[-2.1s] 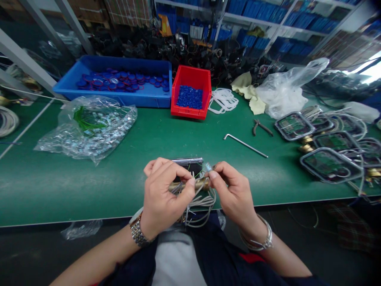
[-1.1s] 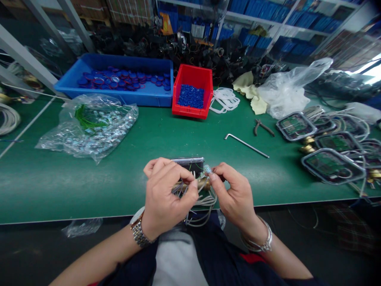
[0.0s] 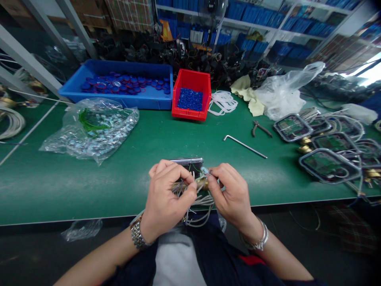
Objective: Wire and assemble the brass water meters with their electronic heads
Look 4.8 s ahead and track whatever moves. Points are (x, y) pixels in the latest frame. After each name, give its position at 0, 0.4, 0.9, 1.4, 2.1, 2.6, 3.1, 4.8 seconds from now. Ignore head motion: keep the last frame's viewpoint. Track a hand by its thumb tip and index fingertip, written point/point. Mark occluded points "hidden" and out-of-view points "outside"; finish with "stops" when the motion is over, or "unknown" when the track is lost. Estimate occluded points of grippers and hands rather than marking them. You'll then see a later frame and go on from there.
brass water meter with coiled cables: (191, 185) (191, 185) (191, 185) (191, 187) (190, 188) (191, 186) (192, 184) (183, 185)
small pale blue seal: (204, 171) (202, 172) (201, 174) (199, 172) (198, 168) (197, 164) (196, 158) (191, 163)
left hand: (192, 182)/(191, 189) (192, 181)/(192, 189) (196, 178)/(192, 175) (191, 175)/(200, 170) (192, 167)/(197, 165) (192, 164)/(196, 163) (191, 158)/(196, 158) unknown
right hand: (209, 178)/(207, 182) (207, 179)/(203, 177) (205, 181)/(201, 181) (200, 176)/(204, 186) (202, 167)/(201, 176) (199, 162)/(197, 165) (201, 155)/(199, 163) (220, 166)/(219, 167)

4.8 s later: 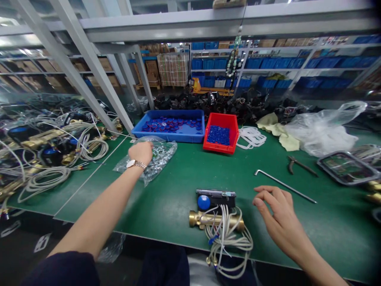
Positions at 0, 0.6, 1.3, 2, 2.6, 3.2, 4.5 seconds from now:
right hand: (256, 201)/(255, 203) (240, 196)/(227, 185) (223, 178)/(220, 179) (213, 177)/(212, 181) (212, 177)/(204, 179) (221, 177)/(220, 176) (238, 199)/(227, 193)

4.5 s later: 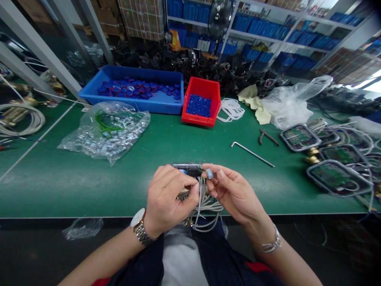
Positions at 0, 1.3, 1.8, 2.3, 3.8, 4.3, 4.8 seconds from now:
small pale blue seal: (210, 173) (208, 177) (204, 177) (203, 177) (204, 174) (203, 174) (197, 180)
left hand: (196, 186)/(197, 189) (197, 186)/(198, 190) (200, 180)/(204, 165) (200, 177)/(205, 174) (195, 182)/(194, 191) (198, 181)/(199, 184) (195, 183)/(200, 173)
right hand: (215, 172)/(204, 167) (211, 180)/(203, 171) (209, 174)/(201, 171) (206, 178)/(205, 185) (208, 182)/(207, 187) (208, 183)/(206, 187) (205, 182)/(200, 181)

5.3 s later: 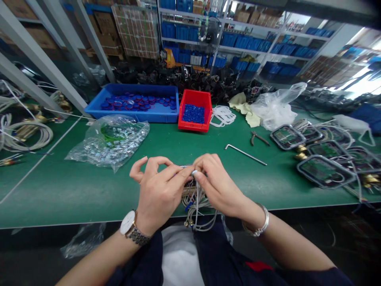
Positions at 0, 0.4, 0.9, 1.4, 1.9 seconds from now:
small pale blue seal: (194, 172) (194, 169) (192, 166) (189, 166) (186, 165)
left hand: (188, 174)/(195, 167) (185, 170)/(193, 166) (186, 165)/(192, 161) (187, 164)/(191, 163) (184, 166)/(187, 163)
right hand: (197, 171)/(198, 179) (196, 168)/(196, 173) (194, 163)/(194, 171) (192, 163)/(193, 168) (188, 165)/(187, 166)

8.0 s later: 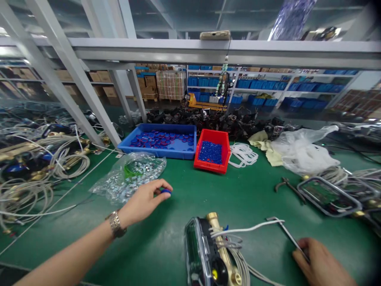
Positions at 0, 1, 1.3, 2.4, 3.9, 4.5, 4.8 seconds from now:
brass water meter with clear electronic head: (210, 254) (210, 254) (210, 254) (218, 254) stops
long metal hex key: (291, 237) (335, 267) (354, 278) (268, 255) (236, 269) outside (259, 266)
round blue plastic cap: (166, 191) (156, 224) (203, 257) (222, 269) (221, 271) (219, 276) (219, 276)
left hand: (170, 193)/(171, 191) (159, 229)/(155, 218) (204, 266)/(199, 243) (227, 279)/(223, 262) (226, 279)/(224, 264) (227, 282)/(223, 271) (230, 284)/(222, 270)
right hand: (294, 248)/(298, 250) outside/(340, 280) outside (285, 272)/(268, 246) (239, 273)/(231, 271) (234, 280)/outside (239, 277)/outside

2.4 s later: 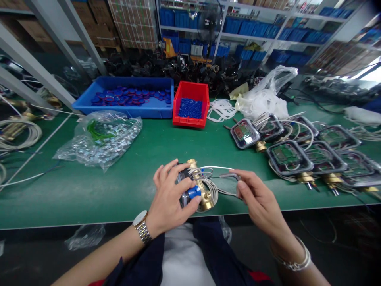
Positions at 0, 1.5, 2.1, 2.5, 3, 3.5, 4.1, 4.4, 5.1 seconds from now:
brass water meter with clear electronic head: (194, 187) (196, 187) (195, 187) (195, 187) (194, 187) (195, 187) (199, 189) (199, 194) (195, 188)
long metal hex key: (229, 176) (203, 189) (230, 200) (221, 183) (235, 208) (235, 212) (224, 256) (137, 181) (220, 181)
round blue plastic cap: (194, 192) (193, 194) (191, 196) (191, 196) (190, 198) (190, 198) (191, 196) (190, 199) (193, 195)
left hand: (197, 197)/(195, 188) (197, 197)/(196, 189) (197, 198)/(194, 193) (199, 199)/(194, 192) (198, 199)/(194, 193) (198, 197)/(195, 194) (200, 198)/(195, 193) (199, 196)/(195, 191) (196, 208)/(196, 182)
right hand: (239, 183)/(230, 171) (206, 190)/(200, 191) (202, 195)/(202, 202) (206, 192)/(203, 199) (201, 195)/(202, 203) (201, 195)/(197, 197) outside (126, 185)/(124, 171) (228, 180)/(232, 183)

